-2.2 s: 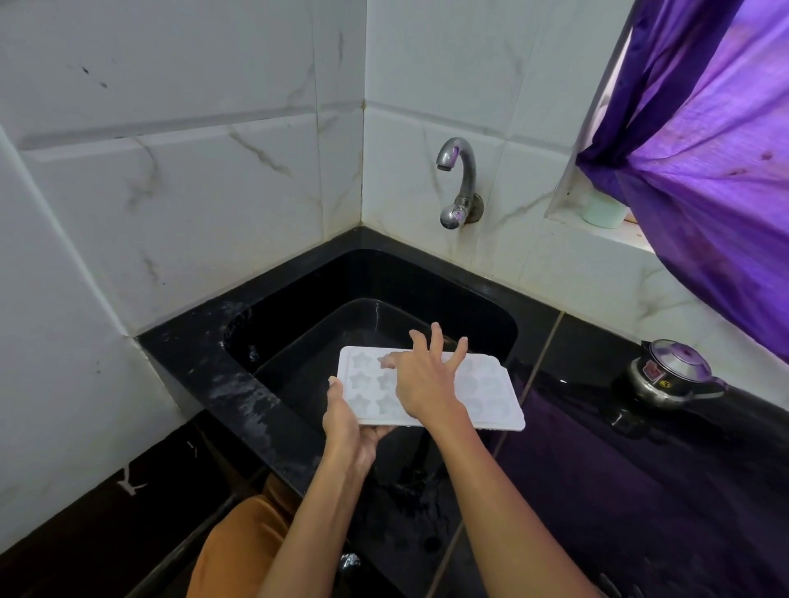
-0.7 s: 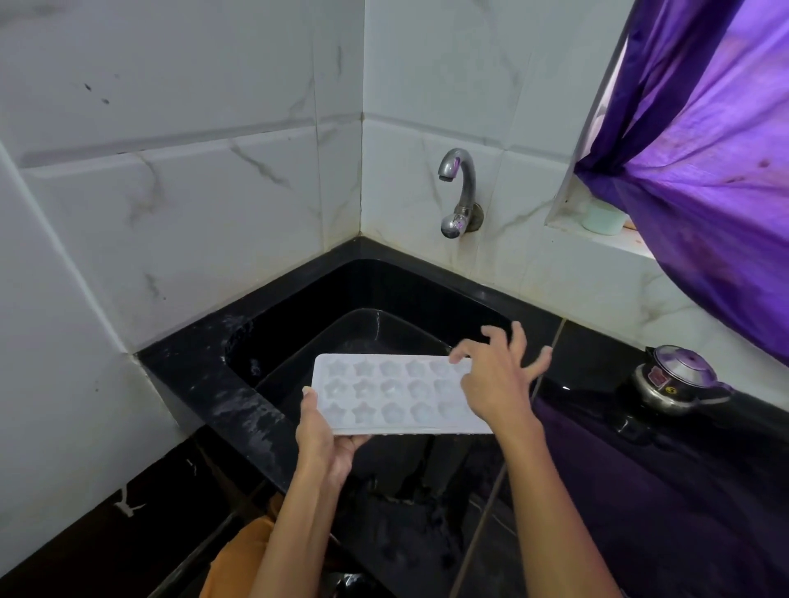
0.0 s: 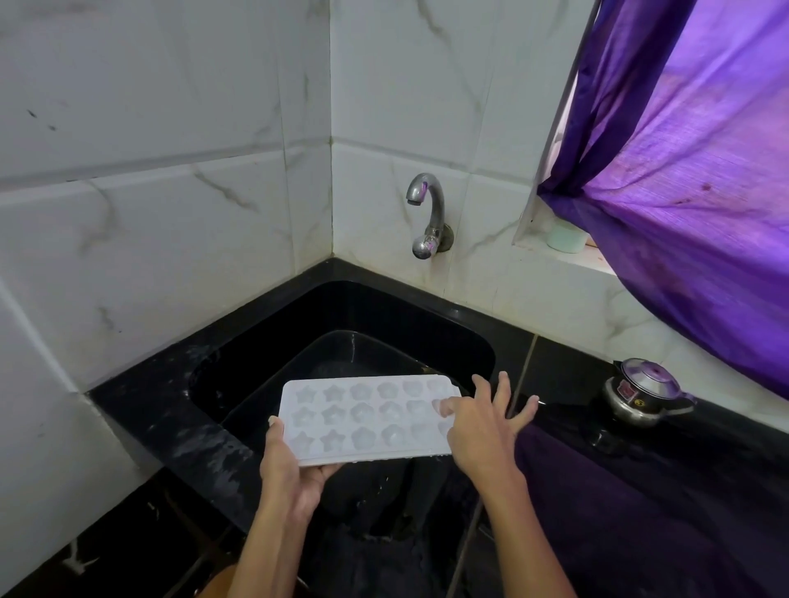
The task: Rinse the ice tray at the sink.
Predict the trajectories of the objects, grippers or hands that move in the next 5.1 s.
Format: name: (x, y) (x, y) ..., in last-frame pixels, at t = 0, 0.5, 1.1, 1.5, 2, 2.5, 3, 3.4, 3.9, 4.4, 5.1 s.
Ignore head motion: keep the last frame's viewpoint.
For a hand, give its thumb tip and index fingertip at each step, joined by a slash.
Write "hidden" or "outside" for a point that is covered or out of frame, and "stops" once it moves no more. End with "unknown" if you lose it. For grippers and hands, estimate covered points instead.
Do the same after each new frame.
white ice tray: (371, 419) (375, 422) (383, 423) (383, 425) (386, 427) (390, 429) (387, 425) (385, 428) (394, 427) (396, 423) (400, 420)
left hand: (281, 413)/(315, 412) (287, 413)/(319, 414) (295, 411)/(324, 413) (292, 414)/(325, 417) (294, 414)/(329, 417) (295, 415)/(329, 419) (292, 413)/(327, 416) (290, 416)/(326, 418) (299, 416)/(333, 419) (299, 412)/(336, 413) (303, 410)/(339, 411)
right hand: (470, 427)/(433, 396) (461, 431)/(438, 427) (464, 438)/(421, 417) (463, 435)/(421, 406) (458, 433)/(432, 413) (444, 439)/(398, 410) (445, 446)/(396, 409) (444, 448)/(393, 414) (450, 441)/(411, 408) (424, 430)/(373, 409) (418, 426)/(375, 407)

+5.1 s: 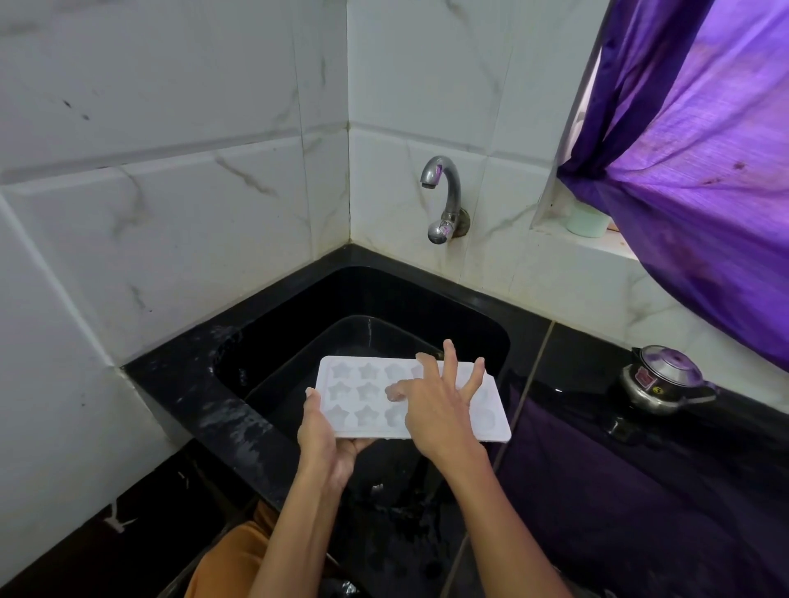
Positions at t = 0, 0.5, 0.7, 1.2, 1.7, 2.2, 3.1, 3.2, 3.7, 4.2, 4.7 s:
white ice tray: (411, 398) (416, 401) (417, 400) (421, 405) (417, 403) (418, 403) (396, 394) (387, 391) (382, 391) (383, 392) (389, 392)
left hand: (318, 386)/(352, 388) (321, 389)/(358, 391) (321, 390)/(357, 392) (325, 392)/(362, 395) (323, 391)/(357, 392) (322, 393)/(360, 394) (300, 385)/(338, 384) (295, 382)/(331, 382) (291, 383)/(322, 381) (293, 384)/(324, 382) (301, 383)/(333, 383)
right hand: (428, 405)/(387, 386) (433, 408)/(397, 392) (422, 405)/(386, 380) (401, 408)/(372, 391) (395, 408)/(365, 387) (371, 411)/(341, 385) (447, 403)/(404, 366) (487, 406)/(441, 373) (493, 430)/(447, 398) (491, 431)/(455, 410) (493, 431)/(465, 400)

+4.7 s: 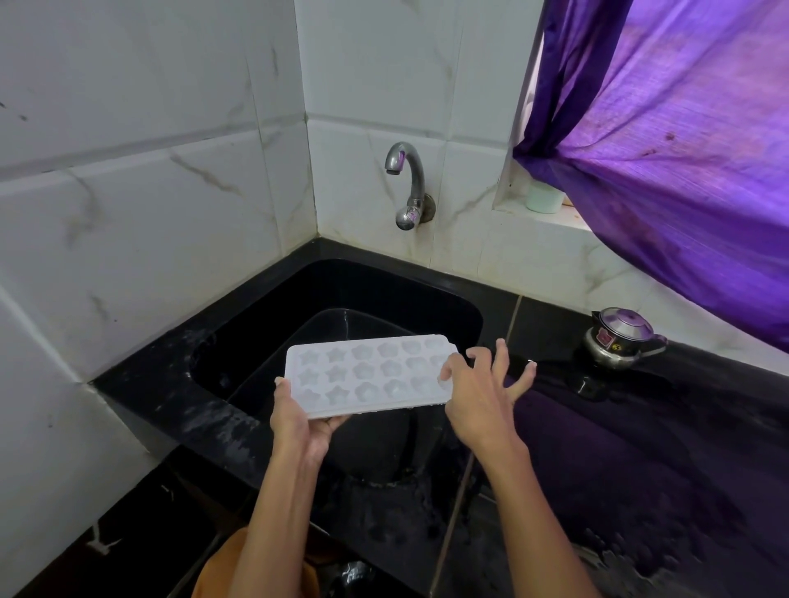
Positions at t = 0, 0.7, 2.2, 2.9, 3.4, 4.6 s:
white ice tray: (374, 375) (388, 374) (389, 380) (391, 382) (394, 383) (402, 383)
left hand: (285, 376)/(317, 372) (300, 366)/(332, 366) (300, 376)/(335, 376) (302, 378)/(337, 379) (303, 379)/(339, 378) (308, 379)/(346, 380)
right hand: (474, 399)/(447, 374) (461, 405)/(425, 395) (439, 408)/(398, 384) (419, 411)/(372, 387) (418, 412)/(377, 396) (382, 410)/(355, 381)

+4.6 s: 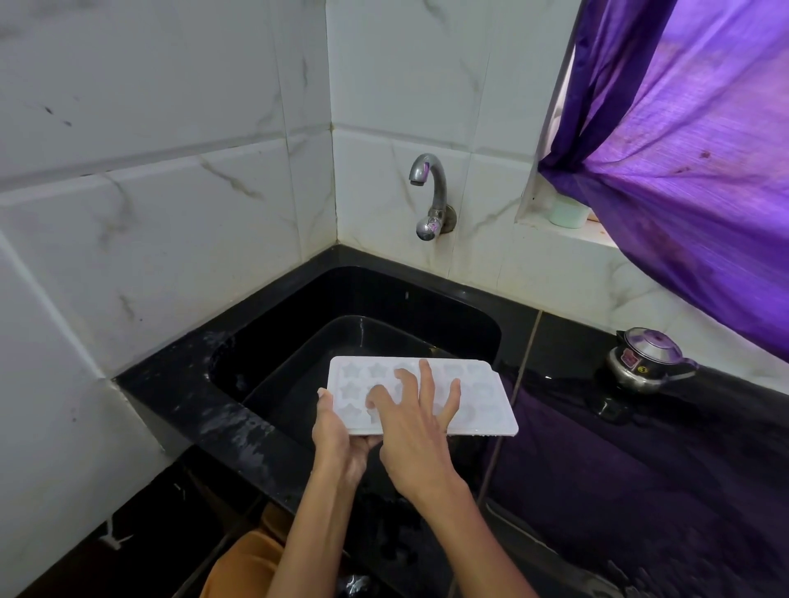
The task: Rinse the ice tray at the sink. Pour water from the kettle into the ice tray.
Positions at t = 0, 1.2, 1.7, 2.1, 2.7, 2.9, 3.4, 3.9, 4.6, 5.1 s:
white ice tray: (419, 396) (411, 395) (435, 394) (444, 394) (421, 391) (418, 368) (425, 378) (520, 395) (581, 432) (589, 435)
left hand: (325, 388)/(362, 389) (321, 389)/(355, 388) (340, 403)/(364, 417) (366, 411)/(367, 435) (379, 418)/(385, 437) (379, 418)/(383, 435) (378, 418)/(384, 434) (425, 390)/(429, 402) (497, 427)/(482, 406) (536, 380)/(518, 358)
right hand: (399, 423)/(372, 392) (482, 375)/(516, 355) (502, 389)/(492, 385) (481, 382)/(483, 360) (437, 394)/(437, 350) (433, 392)/(429, 345) (451, 393)/(442, 347) (586, 411)/(599, 403) (665, 467)/(669, 472) (683, 390)/(707, 398)

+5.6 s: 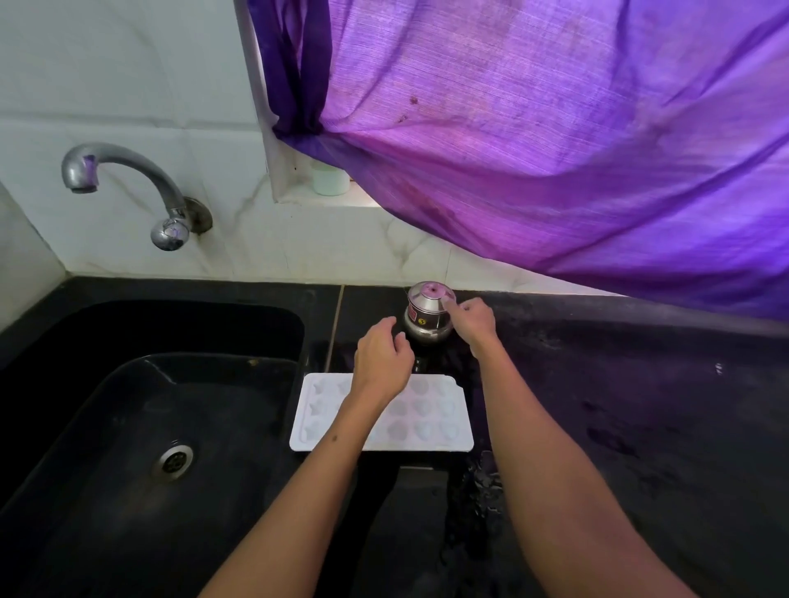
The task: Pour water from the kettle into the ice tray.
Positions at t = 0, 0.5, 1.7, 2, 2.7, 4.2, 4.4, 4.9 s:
small steel kettle: (430, 312) (441, 323) (490, 391) (491, 394) (490, 388) (471, 394) (466, 386) (452, 385)
left hand: (399, 332)/(389, 316) (413, 361)/(397, 339) (509, 466)/(475, 398) (511, 468)/(478, 400) (504, 469)/(468, 400) (492, 473)/(454, 404) (490, 471)/(443, 400) (481, 472)/(430, 398)
right hand: (440, 295)/(451, 318) (446, 318)/(450, 340) (512, 368)/(515, 390) (513, 369)/(516, 389) (520, 372)/(518, 400) (496, 374)/(495, 393) (490, 372)/(491, 386) (481, 364)/(481, 373)

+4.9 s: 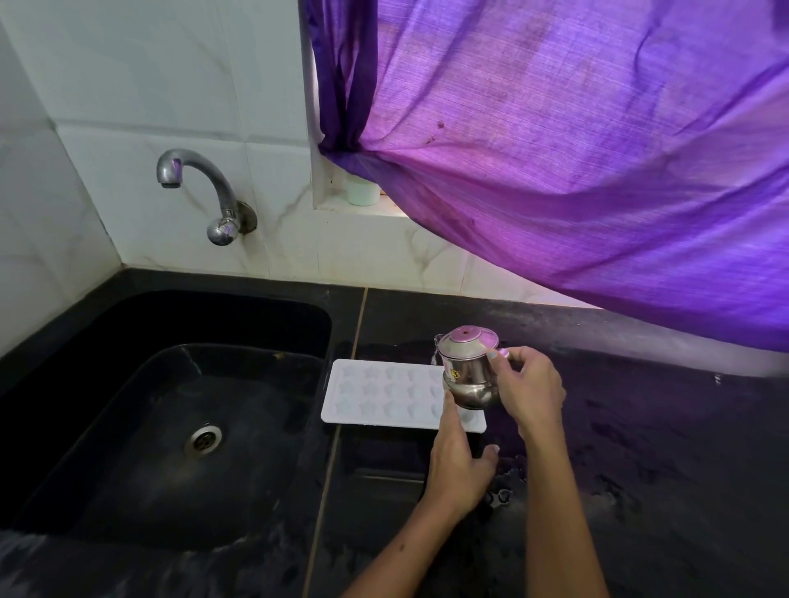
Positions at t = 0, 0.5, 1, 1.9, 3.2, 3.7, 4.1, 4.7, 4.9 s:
small steel kettle: (470, 367) (464, 369) (466, 371) (445, 365) (425, 361) (420, 363) (417, 363) (403, 358) (397, 360)
left hand: (494, 445)/(449, 379) (493, 443)/(446, 379) (489, 445)/(444, 380) (471, 438)/(436, 378) (452, 429)/(411, 372) (448, 429)/(410, 374) (445, 430)/(413, 375) (436, 422)/(391, 370) (431, 421)/(385, 371)
right hand: (496, 347)/(496, 357) (488, 349)/(489, 354) (489, 350)/(490, 360) (467, 341)/(471, 351) (444, 338)/(447, 348) (435, 339)/(442, 349) (434, 338)/(440, 349) (422, 333)/(427, 341) (413, 334)/(419, 344)

